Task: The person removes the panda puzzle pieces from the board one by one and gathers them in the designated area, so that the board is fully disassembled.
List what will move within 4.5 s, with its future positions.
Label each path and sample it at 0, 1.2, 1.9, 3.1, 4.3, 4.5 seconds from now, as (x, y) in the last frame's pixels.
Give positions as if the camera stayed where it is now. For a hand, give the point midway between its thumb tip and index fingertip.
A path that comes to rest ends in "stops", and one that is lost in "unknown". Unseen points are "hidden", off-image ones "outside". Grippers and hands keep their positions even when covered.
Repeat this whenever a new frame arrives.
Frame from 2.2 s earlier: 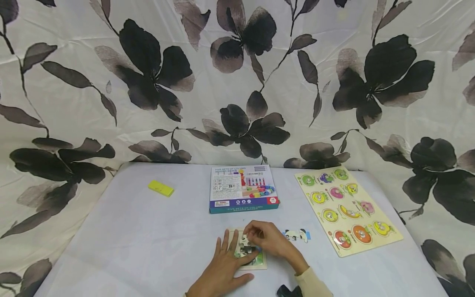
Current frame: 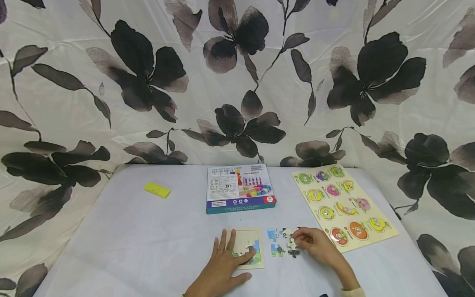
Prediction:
right hand: (285, 238) (282, 237) (252, 237) (245, 240) stops

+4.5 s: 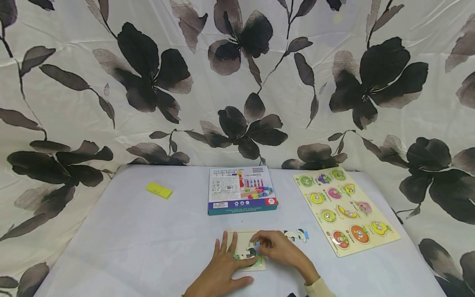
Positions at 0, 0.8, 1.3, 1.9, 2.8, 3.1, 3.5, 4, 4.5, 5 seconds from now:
blue-edged panda arm piece: (254, 248) (260, 244) (280, 240) (303, 243) (308, 249) stops
right hand: (247, 245) (255, 238) (272, 235) (295, 235) (300, 244) (301, 245) (300, 244) (280, 233) (238, 239) (227, 243)

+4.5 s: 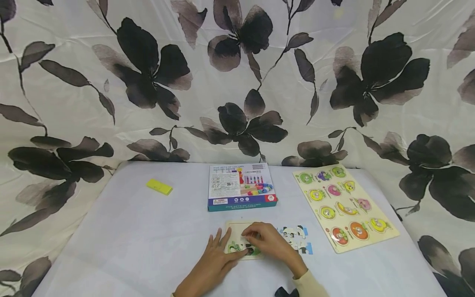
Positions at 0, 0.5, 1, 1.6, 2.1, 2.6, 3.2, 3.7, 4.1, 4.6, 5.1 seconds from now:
right hand: (237, 235) (227, 239) stops

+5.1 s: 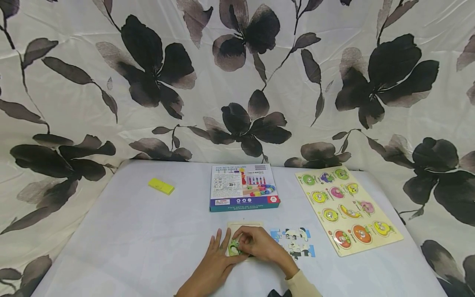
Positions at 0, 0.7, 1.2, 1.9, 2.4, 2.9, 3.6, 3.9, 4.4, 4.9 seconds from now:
green corner piece with bamboo: (235, 247) (245, 241) (273, 243) (284, 263) (284, 269) stops
left hand: (235, 258) (238, 257) (238, 256) (239, 254) (239, 254) (239, 255) (241, 255) stops
right hand: (229, 242) (240, 234) (267, 237) (277, 257) (276, 262) (277, 262) (260, 241) (246, 239) stops

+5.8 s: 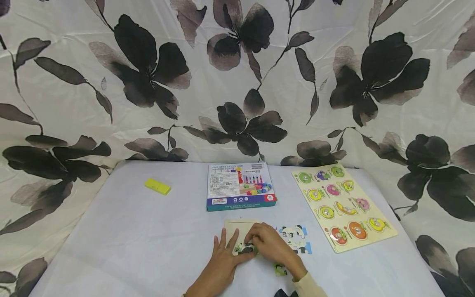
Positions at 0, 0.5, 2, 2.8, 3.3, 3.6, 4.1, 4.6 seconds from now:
black and white panda legs piece: (246, 247) (246, 247) (251, 243) (289, 248) (295, 261) (295, 263) (295, 264) (293, 267)
right hand: (243, 238) (242, 241) (249, 236) (287, 243) (291, 256) (290, 257) (290, 257) (278, 246)

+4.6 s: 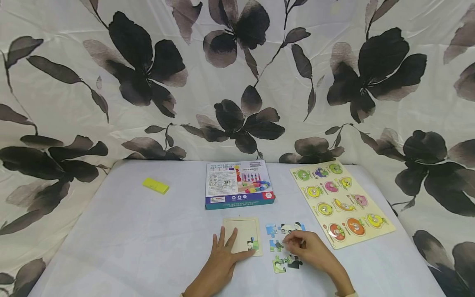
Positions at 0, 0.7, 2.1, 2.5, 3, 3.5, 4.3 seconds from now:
green corner piece with panda paw: (253, 245) (253, 245) (252, 246) (252, 245) (251, 244) (272, 234) (308, 253)
left hand: (240, 254) (234, 246) unknown
right hand: (276, 244) (246, 241) (247, 240) (246, 243) (245, 241) (265, 231) (301, 246)

